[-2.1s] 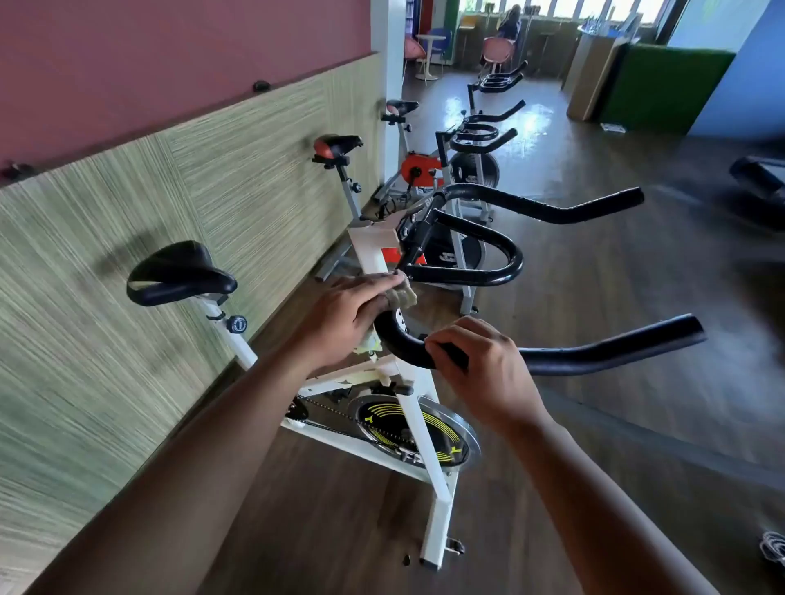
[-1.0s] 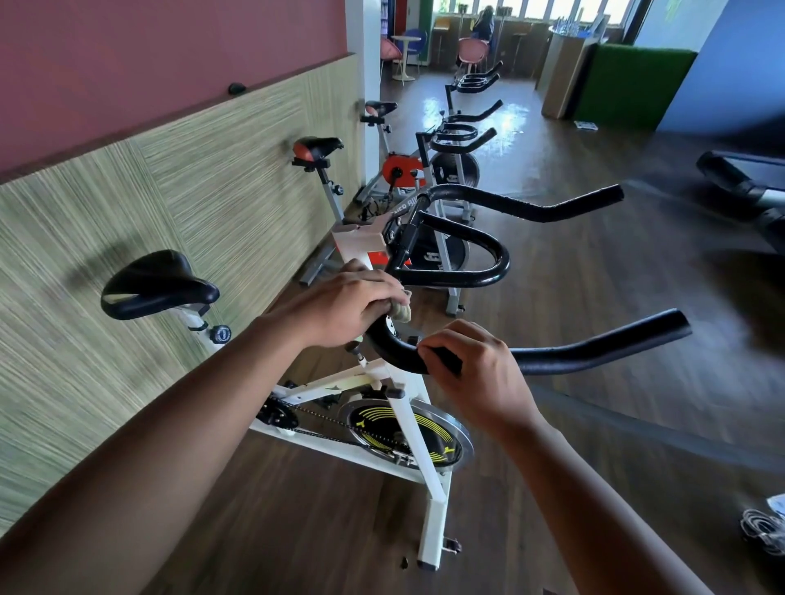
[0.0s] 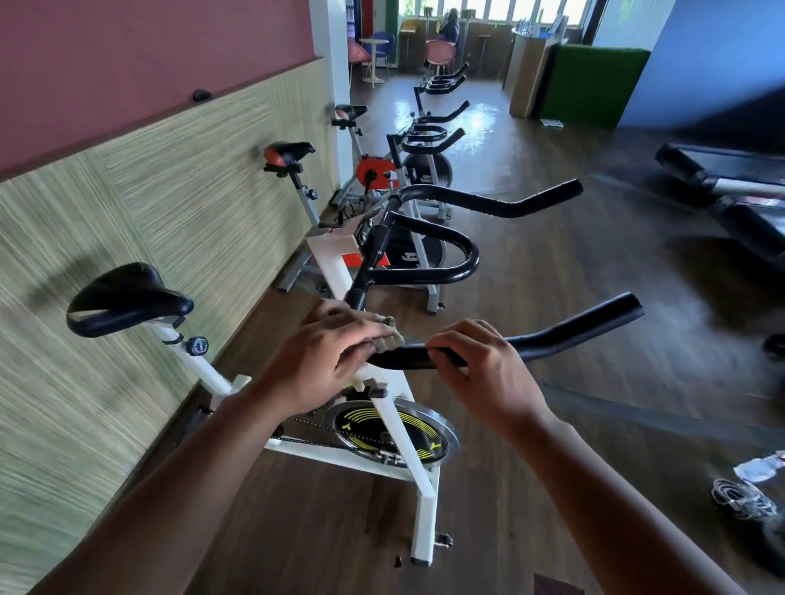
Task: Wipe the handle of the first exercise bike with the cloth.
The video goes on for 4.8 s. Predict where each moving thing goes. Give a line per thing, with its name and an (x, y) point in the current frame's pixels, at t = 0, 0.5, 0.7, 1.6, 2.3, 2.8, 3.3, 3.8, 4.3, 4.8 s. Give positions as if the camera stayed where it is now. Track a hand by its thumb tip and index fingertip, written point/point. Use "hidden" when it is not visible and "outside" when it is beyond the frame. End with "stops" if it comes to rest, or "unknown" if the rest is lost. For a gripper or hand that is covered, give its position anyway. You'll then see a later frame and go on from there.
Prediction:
grey and yellow striped cloth: (384, 336) (495, 347) (531, 342) (538, 339) (560, 336) (583, 327) (585, 332) (572, 337) (517, 339) (455, 342)
left hand: (373, 346)/(386, 328) (481, 352)/(508, 335) (521, 344)/(545, 331) (531, 350)/(554, 322) (581, 320)/(592, 294) (599, 311)/(608, 285) (594, 340)/(598, 316) (573, 346)/(589, 317) (518, 353)/(519, 329) (460, 335)/(445, 323)
right hand: (437, 346)/(431, 346) (549, 337)/(543, 335) (580, 333)/(576, 324) (632, 320)/(638, 303) (636, 322)/(640, 307) (634, 322)/(638, 307) (636, 323)/(638, 308) (637, 323)/(638, 309) (639, 320)/(643, 303) (597, 317)/(596, 307)

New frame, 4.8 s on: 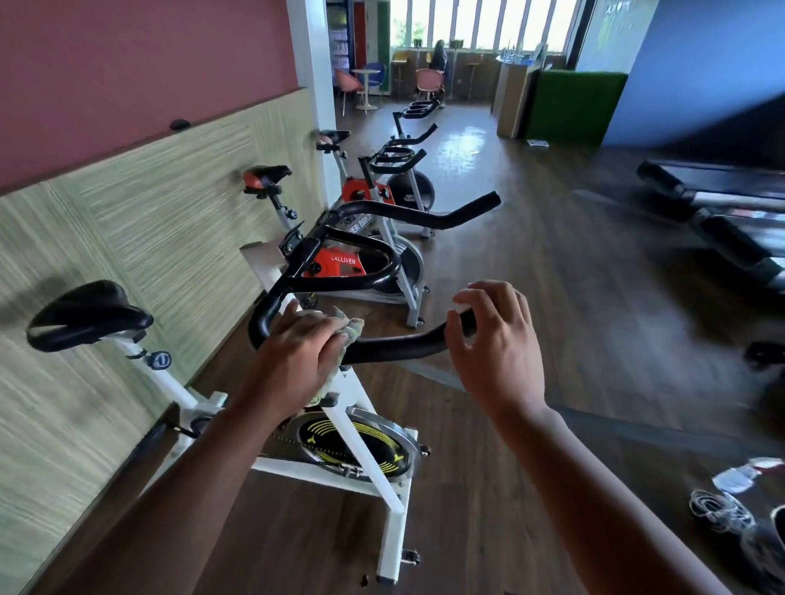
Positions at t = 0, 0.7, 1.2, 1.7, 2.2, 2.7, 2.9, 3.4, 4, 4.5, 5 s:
grey and yellow striped cloth: (343, 340) (276, 329) (259, 324) (247, 340) (252, 348) (261, 354) (264, 361) (275, 357) (288, 328) (283, 343) (287, 396)
left hand: (342, 332)/(339, 323) (263, 324)/(274, 314) (245, 310)/(256, 297) (234, 321)/(243, 314) (234, 325)/(249, 319) (236, 339)/(237, 327) (243, 352)/(238, 340) (263, 350)/(239, 346) (283, 319)/(253, 326) (276, 332)/(248, 336) (275, 386)/(250, 389)
right hand: (459, 311)/(461, 303) (321, 340)/(325, 347) (325, 340)/(326, 344) (328, 344)/(328, 345) (327, 344)/(329, 345) (327, 350)/(329, 343) (323, 355)/(327, 342) (331, 370)/(328, 346) (335, 370)/(331, 346) (336, 368)/(329, 348) (329, 398)/(325, 385)

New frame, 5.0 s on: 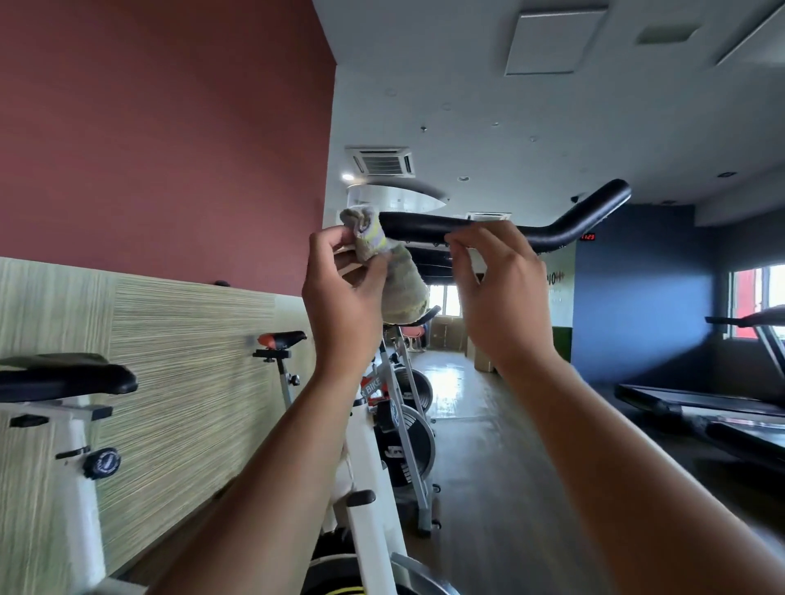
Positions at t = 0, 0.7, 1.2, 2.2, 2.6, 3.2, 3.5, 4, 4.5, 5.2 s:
grey and yellow striped cloth: (392, 272) (402, 324) (360, 272) (435, 262) (470, 267) (527, 268) (544, 269) (585, 246) (593, 235) (512, 275)
left hand: (382, 253)/(357, 236) (373, 261)/(377, 254) (361, 214)/(372, 218) (363, 212)/(374, 214) (415, 212)/(419, 217) (462, 230)/(459, 219) (464, 230)/(459, 219) (464, 227)/(459, 216) (466, 226)/(460, 213) (450, 225)/(455, 209)
right hand: (460, 243)/(451, 235) (405, 303)/(413, 298) (385, 254)/(403, 269) (455, 245)/(468, 257) (495, 245)/(501, 258) (550, 249)/(554, 255) (567, 244)/(572, 248) (611, 215)/(611, 216) (625, 202)/(619, 207) (541, 256)/(541, 255)

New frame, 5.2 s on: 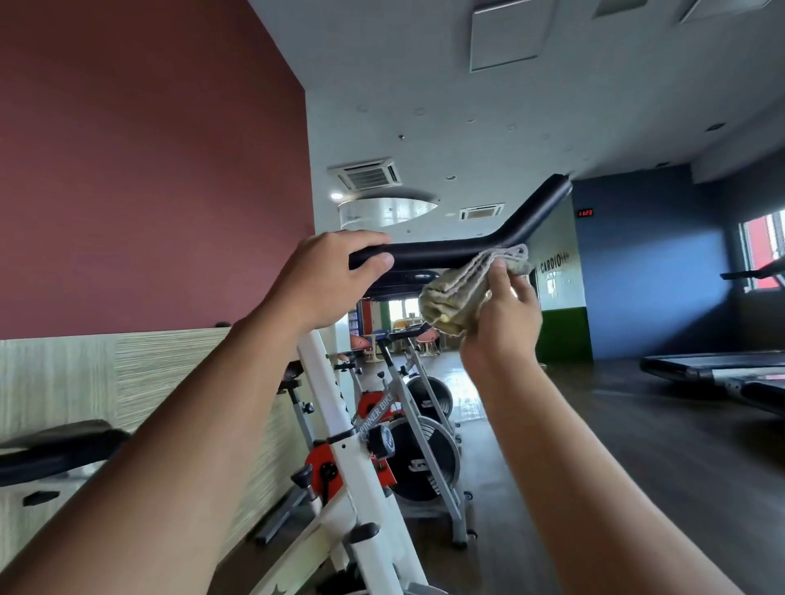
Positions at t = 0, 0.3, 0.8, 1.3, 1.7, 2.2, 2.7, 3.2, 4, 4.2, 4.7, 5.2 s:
grey and yellow striped cloth: (464, 290) (376, 300) (306, 306) (308, 303) (319, 315) (412, 299) (473, 295) (507, 283) (519, 252) (503, 257) (437, 270) (429, 291)
left hand: (387, 252)/(392, 234) (364, 255)/(371, 243) (327, 262)/(340, 247) (334, 263)/(338, 243) (338, 263)/(337, 245) (334, 260)/(343, 243) (351, 259)/(344, 247) (353, 261)/(344, 247) (352, 259)/(339, 241) (352, 258)/(340, 241) (375, 260)/(358, 230) (416, 252)/(423, 224)
right hand: (487, 266)/(489, 264) (400, 286)/(402, 284) (323, 295)/(332, 276) (318, 290)/(319, 271) (342, 296)/(340, 283) (434, 282)/(434, 282) (491, 274)/(483, 273) (523, 251)/(508, 256) (543, 222)/(547, 219) (536, 234)/(539, 223) (460, 250)/(451, 234) (469, 255)/(450, 244)

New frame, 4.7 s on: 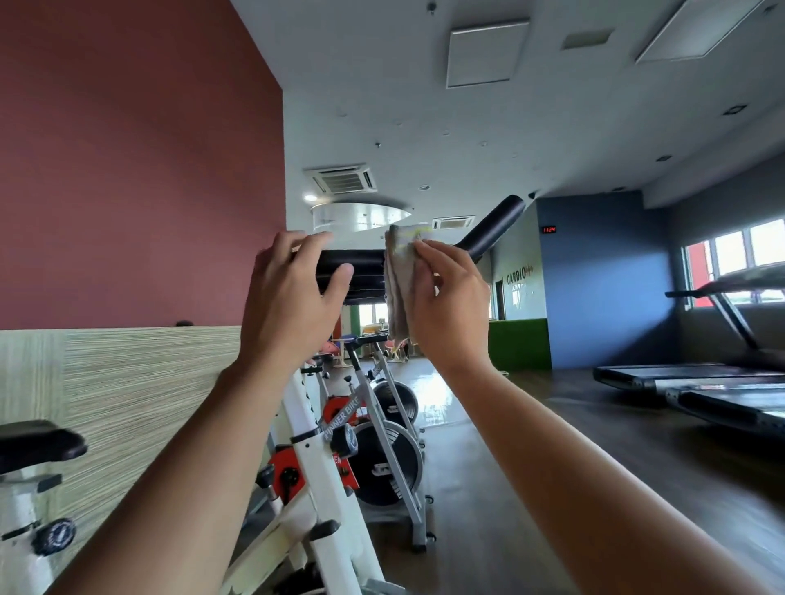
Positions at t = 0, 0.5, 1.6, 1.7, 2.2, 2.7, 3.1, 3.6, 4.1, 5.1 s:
grey and yellow striped cloth: (402, 276) (395, 295) (325, 276) (326, 254) (290, 286) (283, 307) (299, 305) (272, 304) (270, 282) (431, 259)
left hand: (345, 263)/(330, 235) (384, 258)/(391, 233) (310, 260)/(300, 228) (321, 261)/(314, 234) (261, 259)/(270, 241) (254, 270)/(265, 259) (268, 290)/(268, 270) (258, 284)/(250, 248) (270, 266)/(277, 236) (449, 253)/(463, 237)
right hand: (424, 258)/(417, 243) (432, 263)/(415, 253) (418, 267)/(411, 252) (413, 266)/(409, 254) (348, 264)/(344, 247) (339, 260)/(342, 249) (340, 261)/(341, 252) (340, 262)/(341, 252) (347, 258)/(342, 245) (511, 231)/(505, 215)

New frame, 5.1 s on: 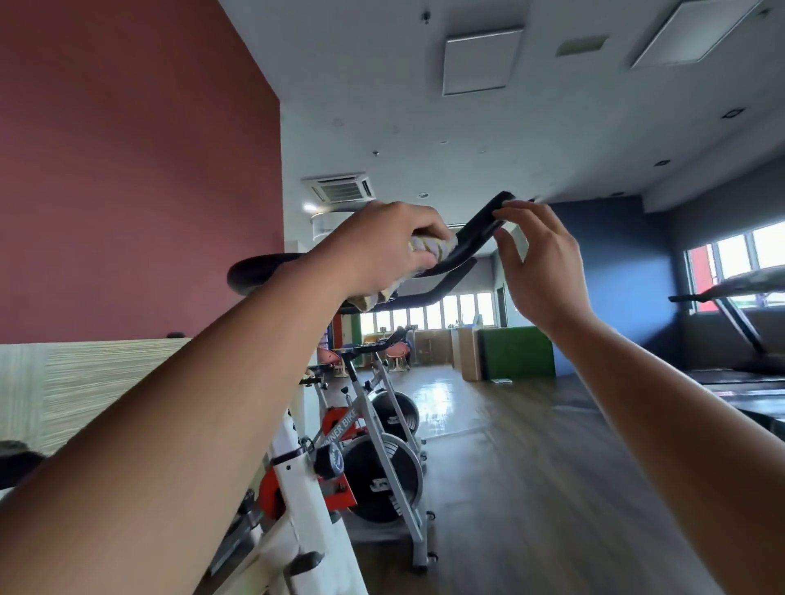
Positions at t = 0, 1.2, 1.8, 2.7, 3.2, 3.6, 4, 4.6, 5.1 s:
grey and yellow striped cloth: (415, 261) (412, 259) (452, 252) (316, 247) (264, 279) (258, 288) (253, 290) (238, 307) (228, 290)
left hand: (434, 255)/(450, 236) (454, 251)/(455, 232) (454, 254)/(470, 237) (305, 249)/(316, 233) (244, 276)/(258, 228) (255, 298)/(247, 228) (260, 295)/(249, 234) (238, 299)/(231, 249) (239, 259)/(279, 235)
right hand: (504, 230)/(496, 213) (510, 217)/(508, 201) (505, 220)/(507, 200) (392, 274)/(394, 251) (367, 276)/(361, 252) (367, 276)/(361, 251) (367, 277)/(359, 250) (367, 274)/(358, 249) (366, 276)/(367, 246)

